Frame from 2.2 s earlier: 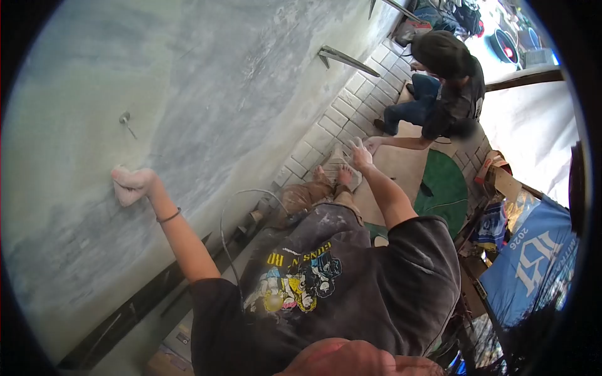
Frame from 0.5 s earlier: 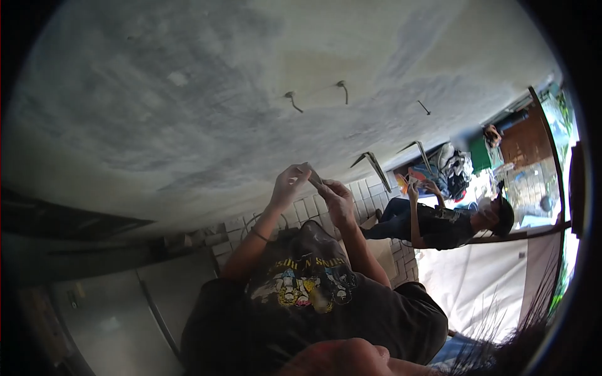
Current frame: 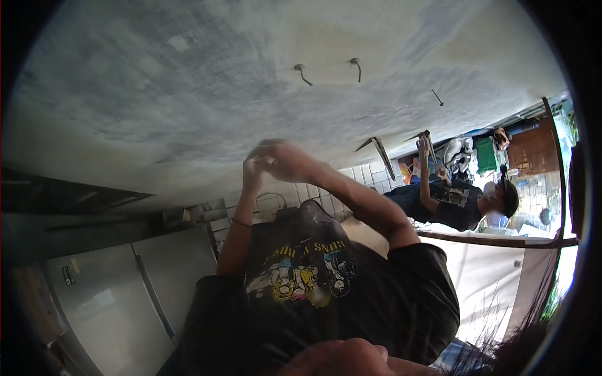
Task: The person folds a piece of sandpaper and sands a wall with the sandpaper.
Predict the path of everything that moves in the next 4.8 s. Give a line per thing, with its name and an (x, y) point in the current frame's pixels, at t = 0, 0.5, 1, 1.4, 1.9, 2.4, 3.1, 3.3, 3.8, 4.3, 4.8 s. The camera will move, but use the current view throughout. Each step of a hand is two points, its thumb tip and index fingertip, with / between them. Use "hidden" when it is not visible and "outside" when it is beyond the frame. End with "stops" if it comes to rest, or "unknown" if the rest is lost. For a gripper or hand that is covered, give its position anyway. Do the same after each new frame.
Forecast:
folded piece of sandpaper: (299, 173) (282, 188) (216, 190) (220, 179) (229, 197) (253, 170) (357, 103) (392, 65) (389, 43) (355, 34) (369, 41)
left hand: (268, 157)/(269, 154) (269, 171)/(266, 165) (206, 187)/(204, 185) (218, 179)/(217, 173) (221, 193)/(221, 192) (258, 171)/(252, 168) (303, 163)/(299, 155) (302, 165)/(300, 160) (284, 165)/(280, 160) (312, 98)/(305, 78) (352, 42)/(366, 38)
right hand: (259, 164)/(252, 158) (202, 181)/(205, 177) (324, 169)/(323, 159) (323, 197)/(321, 186) (241, 189)/(233, 182) (267, 178)/(264, 168) (361, 113)/(363, 109) (397, 77)/(399, 73) (403, 61)/(404, 47) (363, 59)/(363, 36) (376, 65)/(377, 43)

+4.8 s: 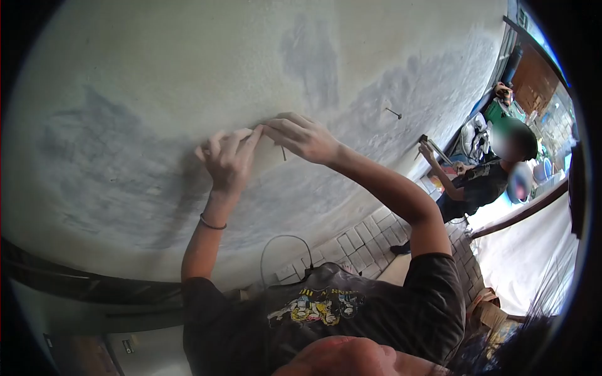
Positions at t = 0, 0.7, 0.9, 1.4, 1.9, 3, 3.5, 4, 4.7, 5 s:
folded piece of sandpaper: (262, 129) (218, 159) (238, 147) (288, 118) (228, 149) (298, 118) (275, 143) (287, 166) (299, 120) (289, 116)
left hand: (253, 138)/(258, 129) (206, 171)/(213, 162) (226, 160)/(235, 150) (282, 125)/(286, 121) (222, 158)/(223, 155) (288, 124)/(291, 120) (266, 146)/(264, 139) (290, 150)/(297, 135) (237, 203)/(231, 195) (212, 249)/(202, 246)
right hand: (282, 143)/(266, 128) (235, 162)/(225, 157) (255, 150)/(247, 146) (309, 127)/(298, 117) (250, 153)/(238, 148) (318, 130)/(304, 119) (299, 147)/(288, 143) (307, 180)/(283, 174) (309, 136)/(298, 124) (290, 138)/(283, 119)

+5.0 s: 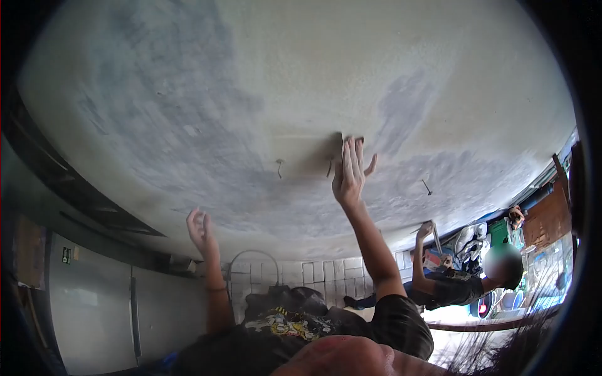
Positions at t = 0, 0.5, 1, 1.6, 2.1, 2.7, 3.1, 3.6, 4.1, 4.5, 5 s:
folded piece of sandpaper: (352, 142) (353, 142) (339, 137) (340, 118) (307, 116) (223, 114) (291, 130) (267, 129) (295, 129) (326, 130) (290, 133)
left hand: (207, 216)/(198, 208) (207, 234)/(201, 223) (197, 249)/(193, 237) (196, 248)/(193, 236) (209, 254)/(205, 240) (250, 247)/(248, 232) (268, 237)/(263, 221) (256, 191)/(251, 172) (289, 145)/(297, 139) (313, 149)/(320, 144) (280, 145)/(283, 146)
right hand: (341, 160)/(346, 141) (337, 160)/(349, 138) (321, 152)/(337, 130) (326, 138)/(337, 116) (323, 139)/(310, 115) (241, 140)/(216, 121) (315, 145)/(292, 133) (296, 146)/(272, 134) (313, 150)/(297, 140) (337, 155)/(324, 143) (306, 155)/(291, 143)

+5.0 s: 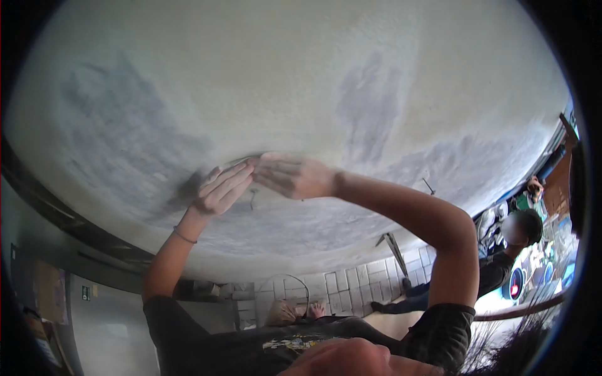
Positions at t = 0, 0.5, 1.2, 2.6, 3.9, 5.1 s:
folded piece of sandpaper: (252, 162) (315, 153) (302, 153) (282, 150) (197, 159) (188, 166)
left hand: (245, 176)/(247, 177) (303, 174)/(310, 170) (289, 173)/(296, 171) (272, 174)/(277, 172) (194, 175)/(196, 173) (188, 186)/(189, 182)
right hand: (274, 181)/(254, 172) (336, 173)/(317, 166) (321, 175)/(303, 166) (304, 172)/(287, 165) (223, 177)/(204, 171) (216, 183)/(193, 176)

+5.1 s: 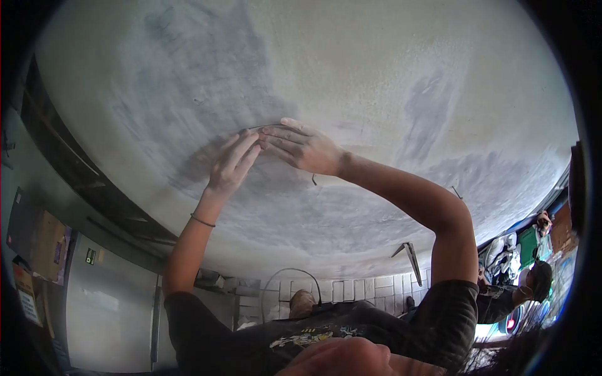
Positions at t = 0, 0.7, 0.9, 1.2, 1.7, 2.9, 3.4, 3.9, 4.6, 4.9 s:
folded piece of sandpaper: (261, 132) (349, 129) (275, 132) (263, 135) (382, 136) (349, 123) (262, 132) (393, 134) (275, 125) (368, 125)
left hand: (254, 152)/(259, 147) (336, 147)/(337, 144) (267, 152)/(271, 148) (256, 153)/(259, 150) (368, 150)/(367, 148) (332, 143)/(333, 144) (255, 154)/(262, 150) (377, 152)/(380, 152) (263, 146)/(268, 143) (354, 145)/(361, 143)
right hand: (285, 153)/(264, 142) (362, 157)/(346, 138) (298, 157)/(279, 143) (288, 156)/(269, 145) (396, 162)/(382, 144) (368, 150)/(351, 136) (292, 154)/(270, 144) (407, 164)/(394, 147) (301, 151)/(281, 139) (386, 154)/(372, 136)

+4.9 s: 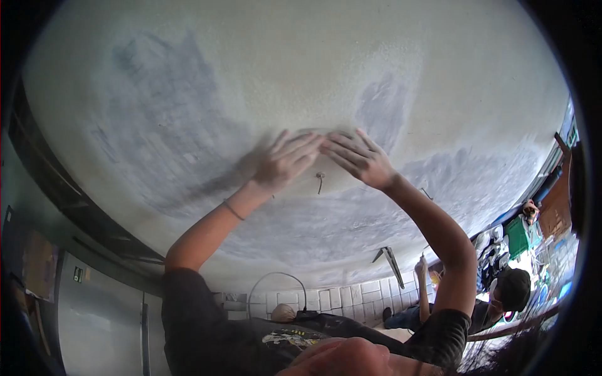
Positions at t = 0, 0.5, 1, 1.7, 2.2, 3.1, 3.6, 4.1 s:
folded piece of sandpaper: (322, 136) (245, 139) (293, 129) (244, 124) (266, 127) (303, 160) (282, 161) (276, 154)
left hand: (309, 157)/(316, 154) (234, 165)/(241, 160) (277, 149)/(282, 146) (230, 142)/(237, 141) (250, 149)/(256, 147) (290, 171)/(295, 169) (266, 171)/(265, 173) (257, 163)/(258, 161)
right hand: (342, 163)/(325, 147) (270, 165)/(250, 153) (312, 158)/(294, 143) (269, 150)/(249, 137) (290, 154)/(269, 140) (359, 312)/(363, 303) (367, 312)/(373, 303) (355, 296)/(357, 286)

